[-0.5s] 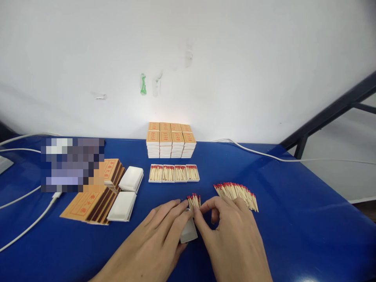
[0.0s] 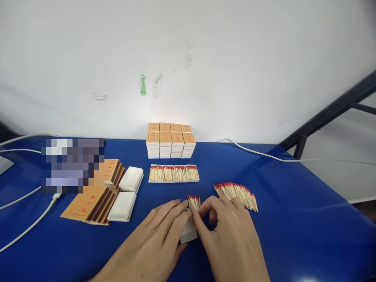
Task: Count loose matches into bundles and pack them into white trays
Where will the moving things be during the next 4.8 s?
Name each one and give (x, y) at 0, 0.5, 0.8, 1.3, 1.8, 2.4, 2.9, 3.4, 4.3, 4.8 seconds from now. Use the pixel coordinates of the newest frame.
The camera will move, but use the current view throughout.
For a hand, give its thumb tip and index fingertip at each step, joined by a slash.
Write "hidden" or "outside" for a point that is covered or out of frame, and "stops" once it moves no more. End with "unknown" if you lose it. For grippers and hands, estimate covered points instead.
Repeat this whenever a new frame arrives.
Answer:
white matchbox tray: (188, 231) (187, 231) (188, 234) (191, 240) (190, 236) stops
small pinch of matches: hidden hidden hidden hidden (214, 192) (200, 204) (200, 204) (202, 203) hidden hidden
right hand: (194, 201)/(203, 222) (217, 199)/(218, 201) (223, 197)/(221, 194) (221, 196)/(220, 195) (221, 196)/(219, 202) (205, 208)/(208, 221) (206, 206)/(209, 221) (206, 204)/(209, 218) (219, 198)/(220, 205) (218, 192)/(220, 201)

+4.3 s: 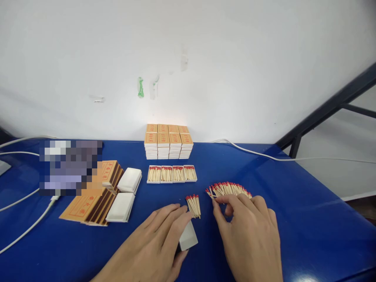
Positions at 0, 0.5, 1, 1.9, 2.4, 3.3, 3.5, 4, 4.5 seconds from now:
small pinch of matches: (210, 194) (212, 191) (203, 201) hidden hidden hidden hidden hidden hidden
single red-tipped match: hidden hidden hidden (205, 190) (205, 190) (205, 190) (205, 190) (205, 192) (202, 206)
right hand: (216, 197)/(217, 204) (215, 192)/(218, 200) (206, 205)/(209, 214) (203, 200)/(207, 210) (203, 193)/(193, 195) (203, 202)/(206, 215) (205, 200)/(208, 213) (212, 196)/(211, 204) (207, 212)/(210, 225)

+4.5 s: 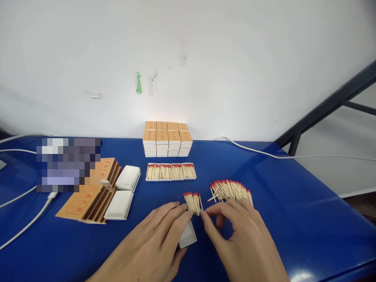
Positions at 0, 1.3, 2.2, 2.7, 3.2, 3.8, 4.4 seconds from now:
left hand: (174, 237)/(194, 212) (176, 236)/(190, 211) (177, 239)/(192, 212) (175, 238)/(191, 212) (174, 238)/(191, 212) (176, 239)/(193, 212) (170, 238)/(187, 216)
right hand: (206, 209)/(208, 222) (217, 198)/(211, 198) (214, 196)/(216, 204) (215, 199)/(216, 209) (213, 193)/(214, 202) (214, 201)/(215, 209) (194, 193)/(206, 204)

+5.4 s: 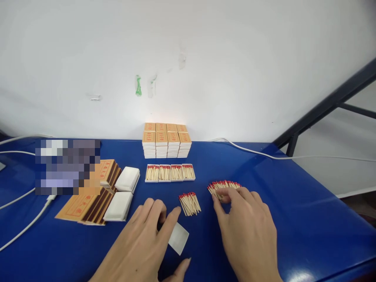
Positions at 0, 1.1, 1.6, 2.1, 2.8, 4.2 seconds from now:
bundle of red-tipped matches: (189, 204) (189, 204) (189, 204) (188, 203) (190, 200) (191, 223)
left hand: (174, 246)/(182, 210) (175, 248)/(183, 210) (175, 249)/(180, 211) (173, 244)/(172, 217) (174, 247)/(171, 216) (172, 244)/(179, 231)
right hand: (218, 192)/(217, 195) (206, 202)/(204, 212) (198, 198)/(200, 208) (182, 202)/(196, 200) (201, 202)/(191, 201) (202, 229)/(193, 228)

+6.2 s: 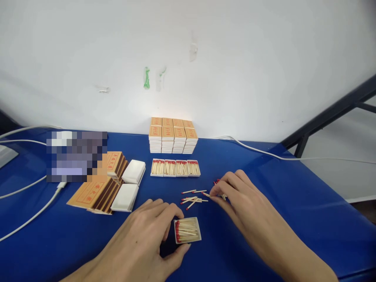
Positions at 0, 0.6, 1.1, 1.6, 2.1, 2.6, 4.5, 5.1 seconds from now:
white matchbox tray: (187, 230) (187, 231) (186, 228) (184, 226) (185, 225) (187, 223) hidden (189, 218)
bundle of red-tipped matches: (187, 230) (187, 231) (185, 228) (183, 226) (185, 226) (187, 224) hidden (189, 218)
small bunch of loose matches: (193, 198) (192, 200) (190, 193) (183, 223) hidden hidden hidden hidden
left hand: (176, 237)/(182, 227) (176, 239)/(180, 231) (175, 235)/(179, 229) (174, 233)/(176, 226) (177, 234)/(183, 199) (178, 229)/(186, 230) unknown
right hand: (216, 194)/(212, 199) (193, 203)/(191, 198) (199, 191)/(196, 199) (194, 224)/(193, 230) (221, 226)/(210, 199) (218, 216)/(206, 216) unknown

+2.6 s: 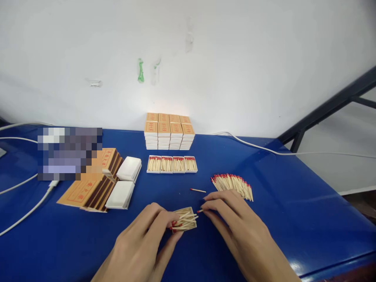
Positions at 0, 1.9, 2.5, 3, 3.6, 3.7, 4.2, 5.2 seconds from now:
single red-tipped match: (198, 190) (198, 190) (198, 190) (198, 190) (192, 198) (186, 203) hidden hidden

